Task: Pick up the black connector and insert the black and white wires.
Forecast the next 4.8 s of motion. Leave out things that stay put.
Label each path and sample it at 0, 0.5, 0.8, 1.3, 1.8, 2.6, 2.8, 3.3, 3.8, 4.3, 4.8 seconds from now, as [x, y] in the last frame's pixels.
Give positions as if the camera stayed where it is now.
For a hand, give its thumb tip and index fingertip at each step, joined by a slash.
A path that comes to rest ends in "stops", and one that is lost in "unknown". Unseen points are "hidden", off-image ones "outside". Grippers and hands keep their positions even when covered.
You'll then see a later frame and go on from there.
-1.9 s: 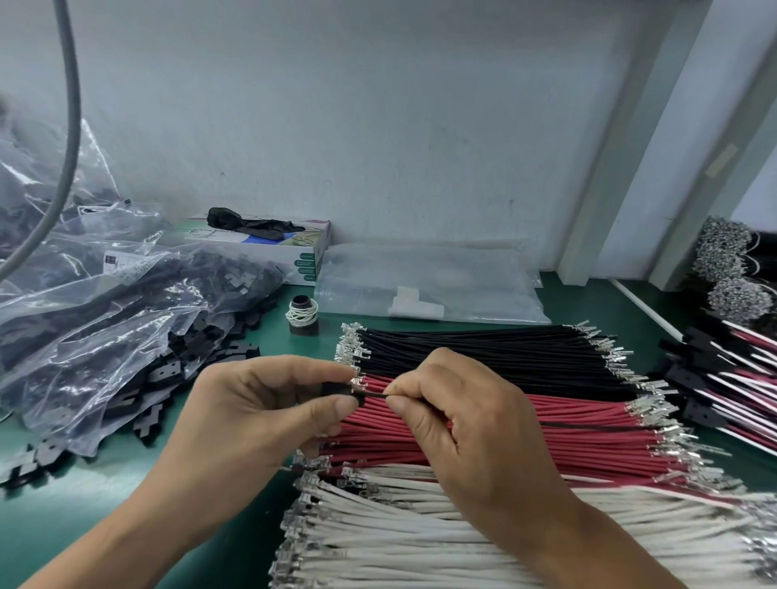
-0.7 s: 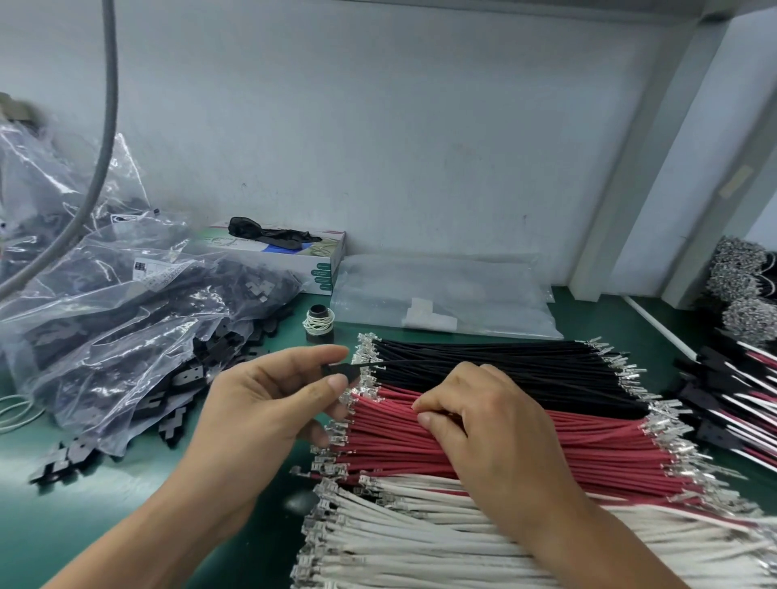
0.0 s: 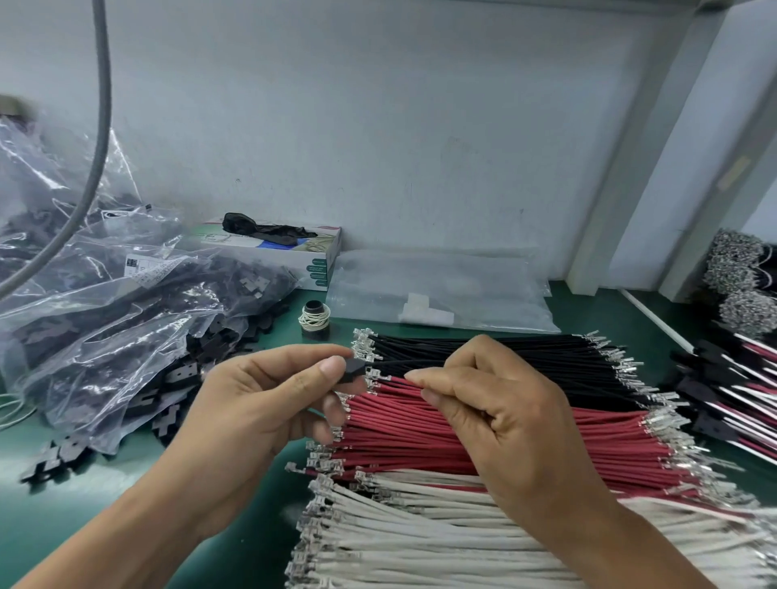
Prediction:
black plastic connector: [350, 369] [352, 377] [354, 385] [361, 388] [358, 404] [344, 388] [346, 390] [360, 402] [360, 410] [367, 419] [326, 369]
black wire: [435, 363] [429, 369] [426, 378] [412, 394] [397, 410] [502, 398] [509, 400] hidden hidden hidden hidden
red wire: [407, 383] [400, 384] [397, 392] [400, 389] [399, 404] [502, 395] [509, 397] hidden hidden hidden [447, 379]
white wire: hidden hidden hidden hidden hidden [397, 473] [405, 463] [418, 407] [414, 414] [408, 421] [453, 388]
left hand: [345, 377]/[349, 364] [342, 378]/[355, 371] [339, 384]/[357, 381] [377, 420]/[379, 373] [369, 430]/[380, 402] [360, 407]/[363, 381] [361, 411]/[367, 384] [376, 426]/[382, 401] [383, 434]/[384, 409] [393, 438]/[394, 419] [351, 401]/[349, 368]
right hand: [429, 385]/[409, 368] [429, 385]/[413, 367] [437, 390]/[416, 373] [418, 387]/[404, 382] [411, 398]/[410, 405] [404, 459]/[402, 457] [416, 463]/[410, 461] [446, 403]/[443, 407] [435, 404]/[434, 415] [428, 409]/[431, 422] [445, 392]/[446, 378]

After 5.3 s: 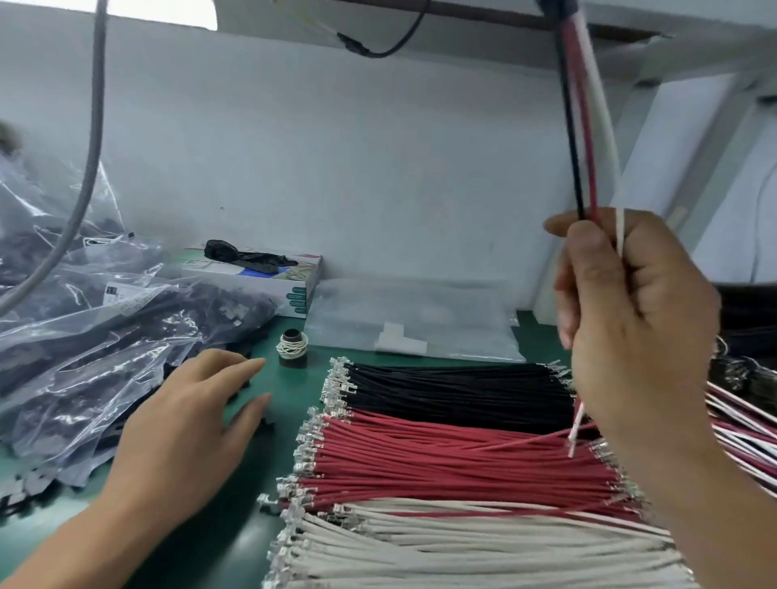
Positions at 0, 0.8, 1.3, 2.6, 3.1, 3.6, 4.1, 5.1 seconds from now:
black plastic connector: hidden hidden [237, 401] [266, 382] [316, 412] [324, 420] [330, 434] [340, 452]
black wire: hidden hidden hidden [409, 332] [393, 399] [391, 416] [384, 432] [518, 471]

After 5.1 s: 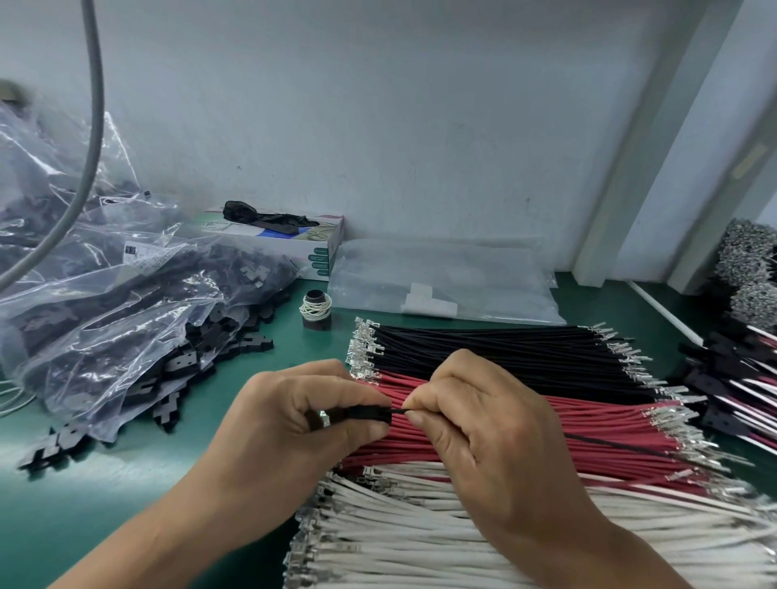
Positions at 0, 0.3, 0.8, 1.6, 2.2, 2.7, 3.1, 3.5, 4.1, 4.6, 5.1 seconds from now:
black plastic connector: [368, 414] [352, 373] [322, 351] [345, 357] [347, 375] [341, 384] [349, 393] [361, 386] [357, 404] [355, 393] [353, 385]
black wire: [571, 437] [419, 372] [461, 328] [437, 347] [425, 365] [403, 383] [596, 425] [591, 433] [580, 441] hidden hidden
red wire: hidden hidden [402, 402] [424, 363] [409, 381] [397, 393] [396, 397] [396, 386] [398, 411] [430, 406] hidden
white wire: hidden hidden hidden hidden hidden hidden hidden hidden hidden [413, 477] [418, 403]
left hand: [387, 433]/[399, 412] [369, 395]/[378, 353] [336, 363]/[338, 331] [331, 358]/[346, 350] [339, 371]/[363, 368] [340, 375]/[361, 378] [353, 386]/[365, 386] [363, 384]/[379, 368] [374, 437]/[376, 397] [366, 415]/[374, 376] [361, 410]/[363, 375]
right hand: [415, 396]/[413, 405] [439, 360]/[440, 359] [406, 408]/[403, 404] [453, 364]/[437, 358] [437, 379]/[425, 365] [447, 378]/[426, 373] [426, 390]/[414, 384] [414, 387]/[404, 382] [412, 404]/[409, 413] [411, 457]/[411, 450] [434, 395]/[436, 419]

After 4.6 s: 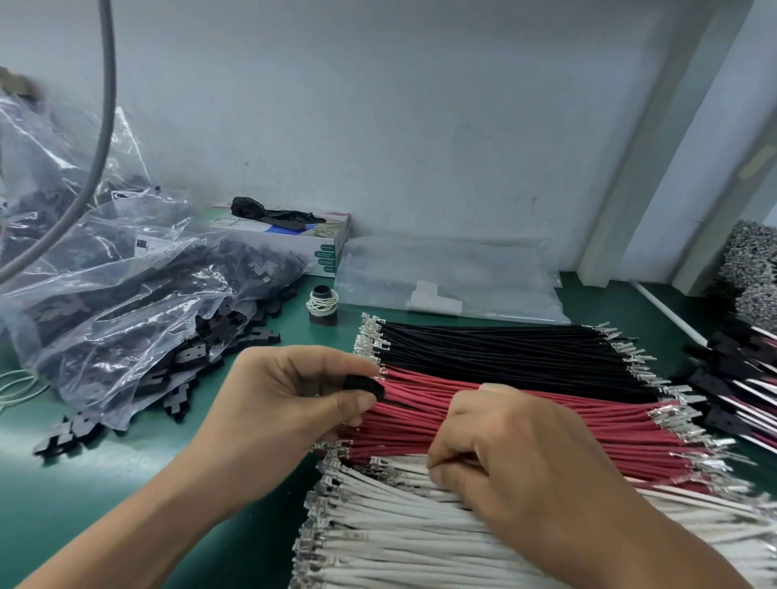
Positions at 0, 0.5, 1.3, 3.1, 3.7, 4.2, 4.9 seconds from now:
white wire: [419, 469] [425, 397] [414, 390] hidden hidden hidden hidden
right hand: [417, 450]/[417, 443] [441, 389]/[443, 412] [431, 380]/[427, 395] unknown

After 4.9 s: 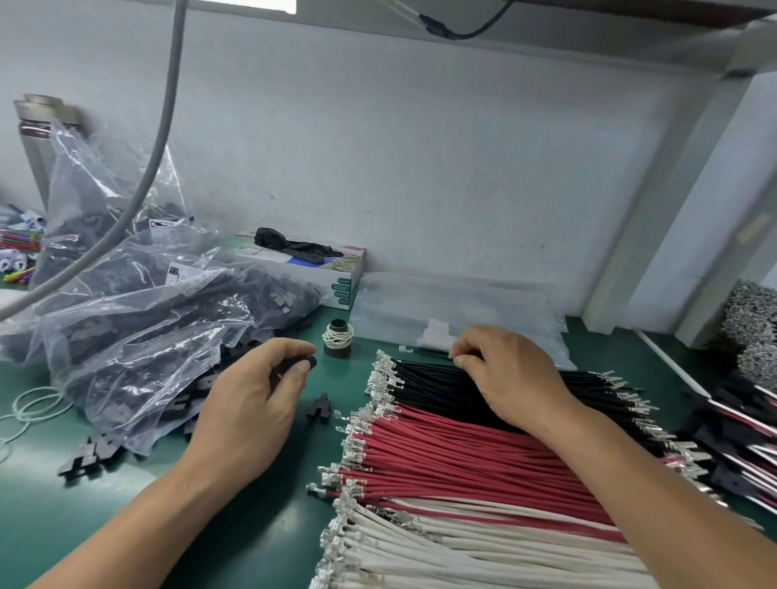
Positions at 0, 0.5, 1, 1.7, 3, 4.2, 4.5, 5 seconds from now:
black plastic connector: [299, 362] [315, 361] [379, 406] [384, 424] [385, 431] [353, 379] stops
black wire: [439, 353] [458, 340] [459, 414] [440, 432] [581, 479] [487, 373] stops
left hand: [304, 364]/[316, 349] [320, 374]/[332, 345] [384, 422]/[393, 395] [394, 442]/[406, 422] [402, 451]/[409, 436] [358, 388]/[362, 372] stops
right hand: [456, 352]/[449, 358] [480, 341]/[475, 335] [479, 411]/[470, 412] [463, 422]/[450, 425] [432, 424]/[433, 429] [422, 433]/[421, 432] [431, 427]/[423, 430] [442, 425]/[428, 417]

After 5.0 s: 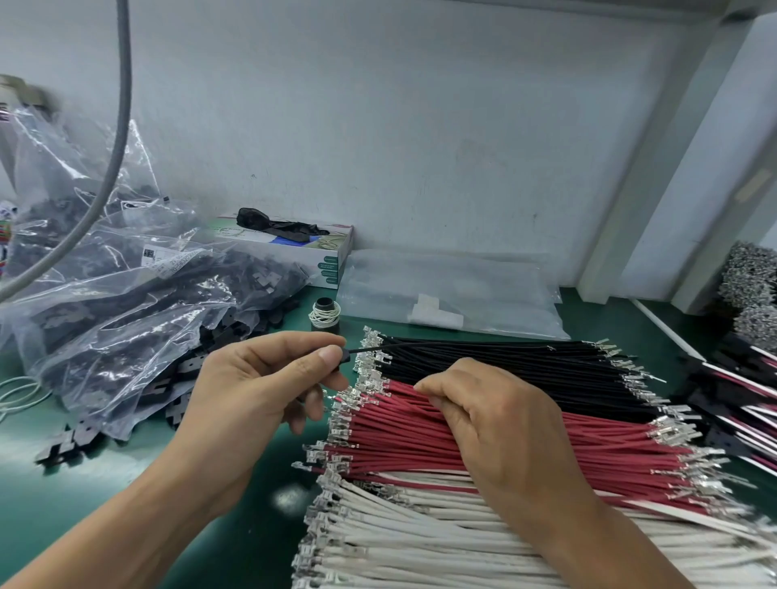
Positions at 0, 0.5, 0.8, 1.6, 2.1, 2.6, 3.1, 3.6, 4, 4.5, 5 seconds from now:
black plastic connector: [338, 356] [350, 369] [351, 378] [352, 391] [370, 387] [366, 397] [354, 381] stops
black wire: [467, 345] [435, 360] [429, 368] [409, 386] [557, 385] [571, 389] hidden hidden hidden hidden hidden
red wire: [408, 387] [409, 385] [409, 384] [411, 396] [403, 393] [402, 406] [509, 396] [511, 406] [514, 402] [495, 400] [413, 389]
white wire: hidden hidden hidden hidden hidden hidden hidden [382, 502] [400, 419] [490, 242] [416, 393]
left hand: [334, 362]/[343, 350] [345, 369]/[357, 365] [348, 374]/[365, 376] [358, 386]/[369, 390] [380, 391]/[377, 369] [381, 419]/[386, 401] [369, 401]/[369, 382] [368, 408]/[368, 379] [367, 404]/[368, 378] [369, 407]/[371, 381] [370, 412]/[373, 383]
right hand: [429, 398]/[415, 391] [429, 384]/[420, 384] [432, 383]/[422, 380] [440, 387]/[431, 381] [424, 388]/[416, 396] [412, 401]/[418, 415] [375, 507]/[364, 457] [379, 501]/[383, 475] [414, 424]/[412, 425] [533, 244]/[519, 251] [431, 398]/[432, 404]

